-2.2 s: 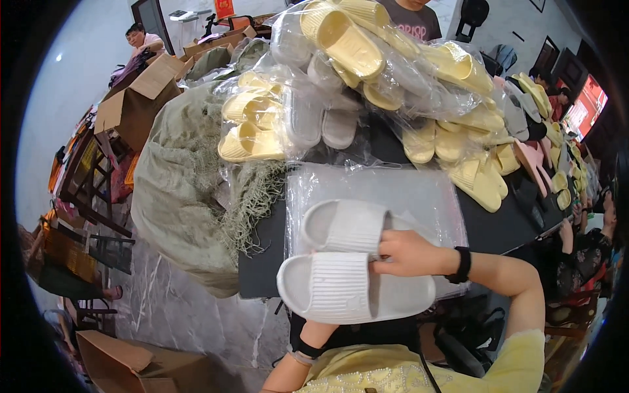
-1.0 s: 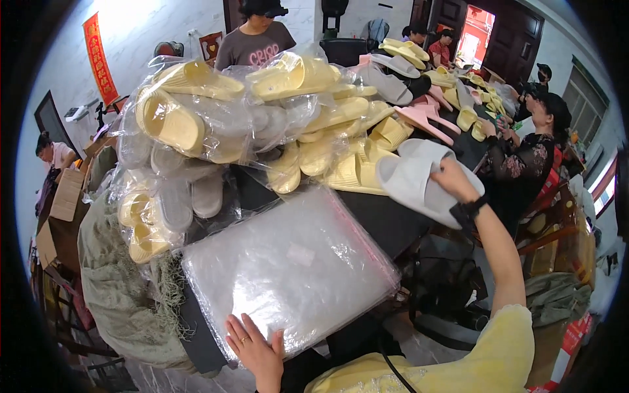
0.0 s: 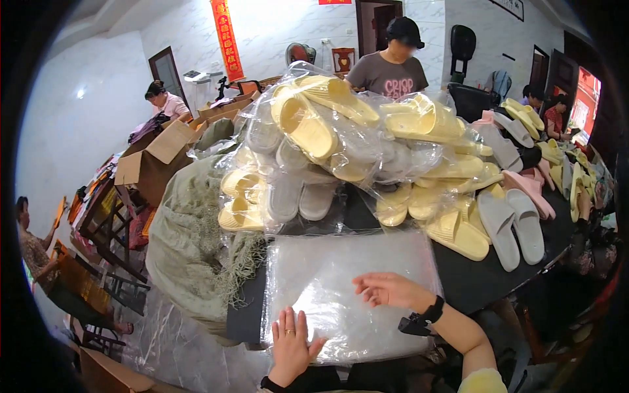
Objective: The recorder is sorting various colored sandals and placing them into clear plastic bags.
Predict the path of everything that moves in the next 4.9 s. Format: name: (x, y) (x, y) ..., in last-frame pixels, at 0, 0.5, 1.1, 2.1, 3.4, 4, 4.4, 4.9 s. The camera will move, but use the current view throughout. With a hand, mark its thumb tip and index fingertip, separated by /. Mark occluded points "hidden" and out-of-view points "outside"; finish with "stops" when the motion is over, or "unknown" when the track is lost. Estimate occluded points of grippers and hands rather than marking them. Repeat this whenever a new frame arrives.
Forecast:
pair of yellow sandals: (316, 111) (316, 111) (317, 113) (356, 290) (350, 295) (348, 296) (350, 295) (498, 252)
clear plastic bag: (321, 115) (321, 115) (322, 117) (360, 296) (358, 298) (359, 302) (355, 301) (354, 297)
left hand: (325, 340)/(300, 315) (314, 224)/(317, 220) (302, 118)/(305, 133) (352, 344)/(362, 343) (312, 341)/(289, 313) (313, 336)/(288, 311) (318, 338)/(293, 313) (328, 341)/(299, 313)
right hand: (375, 275)/(360, 275) (370, 280)/(353, 285) (364, 280)/(349, 286) (395, 268)/(376, 266) (399, 269)/(403, 252) (392, 311)/(386, 290) (356, 304)/(353, 291) (506, 250)/(503, 241)

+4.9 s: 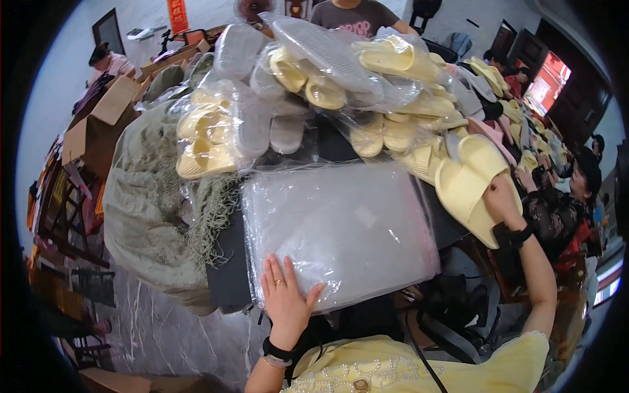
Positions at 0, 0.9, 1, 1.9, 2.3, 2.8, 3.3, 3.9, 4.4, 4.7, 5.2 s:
pair of yellow sandals: (474, 187) (323, 203) (321, 237) (496, 138) (495, 138) (495, 138) (495, 138) (495, 138) hidden hidden hidden
pair of light grey sandals: (324, 55) (324, 55) (324, 55) (324, 55) (324, 55) (324, 55) (328, 53) (315, 54) (293, 23) (355, 193) (339, 246)
clear plastic bag: (330, 58) (330, 58) (330, 58) (330, 58) (330, 58) (330, 58) (334, 57) (320, 58) (298, 30) (381, 195) (356, 230)
right hand: (482, 185)/(478, 177) (328, 203)/(327, 197) (328, 238)/(324, 233) (506, 136)/(511, 129) (358, 197)/(343, 191) (346, 205)/(328, 210) (336, 206)/(320, 211) (345, 203)/(317, 209) (352, 182)/(321, 192) (380, 181)/(343, 177) (379, 172)/(343, 175)

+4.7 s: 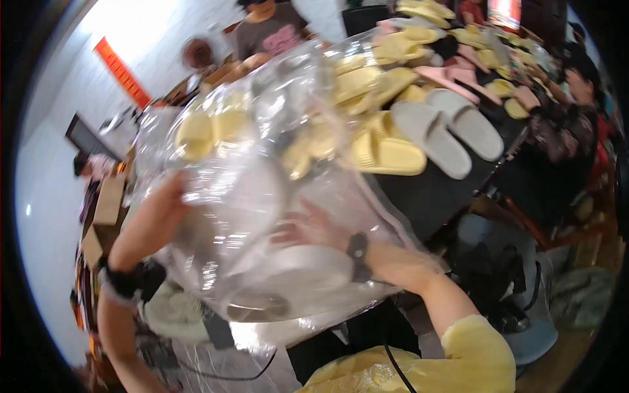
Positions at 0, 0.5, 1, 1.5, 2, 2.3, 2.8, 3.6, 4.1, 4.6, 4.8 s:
pair of light grey sandals: (260, 241) (273, 290) (276, 287) (282, 277) (282, 278) (285, 270) (282, 273) (275, 273) (409, 195) (236, 323) (237, 300)
clear plastic bag: (290, 231) (285, 271) (288, 271) (295, 269) (293, 270) (297, 266) (289, 273) (290, 270) (291, 267) (288, 258) (288, 258)
left hand: (186, 198)/(186, 178) (211, 262)/(205, 250) (254, 345)/(244, 343) (240, 332)/(238, 331) (245, 339)/(250, 345) (250, 342)/(254, 348) (248, 339)/(235, 337) (275, 322)/(244, 309) (285, 319)/(248, 308) (302, 327)/(280, 307) (309, 324)/(293, 306)
right hand: (299, 208)/(270, 215) (309, 191)/(277, 208) (309, 191)/(281, 203) (342, 159)/(315, 171) (334, 188)/(313, 163) (320, 173)/(317, 170) (356, 207)/(348, 223) (303, 267)/(298, 259) (433, 183)/(426, 171) (289, 295)/(279, 289) (276, 279)/(275, 274)

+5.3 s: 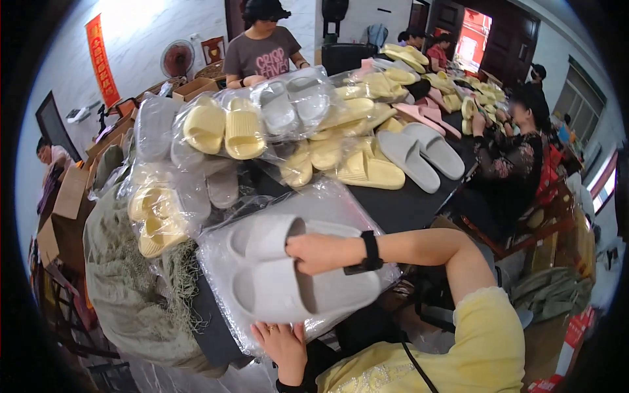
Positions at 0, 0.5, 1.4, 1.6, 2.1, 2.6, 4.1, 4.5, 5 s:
pair of light grey sandals: (293, 267) (383, 212) (467, 123) stops
clear plastic bag: (300, 251) (300, 251) (295, 264) (296, 265) (297, 262) (298, 263) (294, 270) stops
left hand: (299, 325)/(274, 309) (299, 323)/(271, 306) (304, 320)/(281, 305) (310, 317)/(287, 303) (312, 318)/(288, 303) (316, 320)/(290, 304) (300, 337)/(283, 303) (250, 280)/(225, 254) (243, 279)/(217, 260)
right hand: (300, 263)/(298, 258) (397, 207)/(394, 198) (247, 234)/(238, 222) (246, 231)/(238, 222) (263, 255)/(256, 251) (249, 225)/(241, 208) (319, 269)/(302, 246) unknown

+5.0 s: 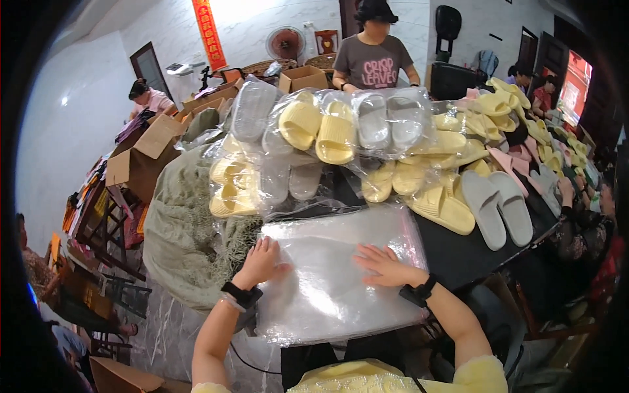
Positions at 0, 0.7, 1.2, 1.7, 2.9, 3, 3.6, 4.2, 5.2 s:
pair of yellow sandals: (318, 128) (313, 128) (308, 116) (318, 146) (322, 277) stops
clear plastic bag: (319, 124) (315, 124) (316, 122) (324, 142) (343, 275) (343, 276) (342, 277) (339, 277) (335, 274)
left hand: (291, 265)/(276, 242) (305, 143)/(309, 146) (287, 127)/(290, 127) (292, 154)/(303, 155) (267, 275)/(257, 259) (267, 280)/(253, 260) (269, 323)/(261, 311) (261, 318)/(256, 310) (294, 312)/(273, 292)

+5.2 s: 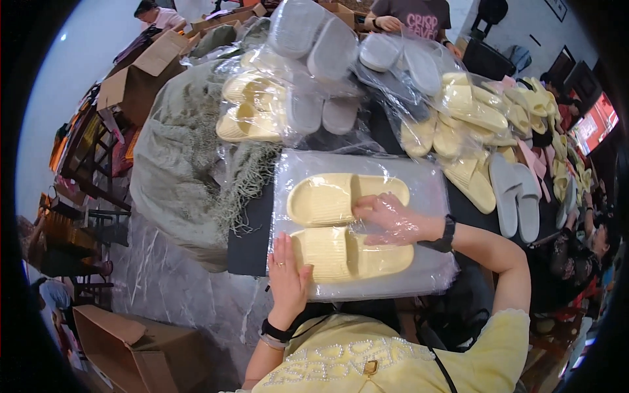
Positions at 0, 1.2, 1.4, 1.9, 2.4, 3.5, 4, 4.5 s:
pair of yellow sandals: (349, 227) (339, 248) (325, 227) (367, 242) (479, 214) (536, 193) stops
bagged pair of yellow sandals: (252, 110) (252, 110) (252, 110) (252, 110) (252, 110) (252, 110) (266, 108) (246, 110)
left hand: (310, 264)/(287, 238) (325, 281)/(320, 258) (334, 277)/(324, 255) (333, 278)/(321, 249) (332, 275)/(311, 244) (328, 283)/(317, 249) (238, 124)/(240, 122) (207, 103)/(218, 106)
right hand: (369, 241)/(356, 209) (358, 247)/(346, 237) (338, 225)/(334, 220) (371, 244)/(377, 238) (473, 217)/(477, 218) (393, 188)/(379, 188) (398, 191)/(383, 188) (393, 192)/(377, 190)

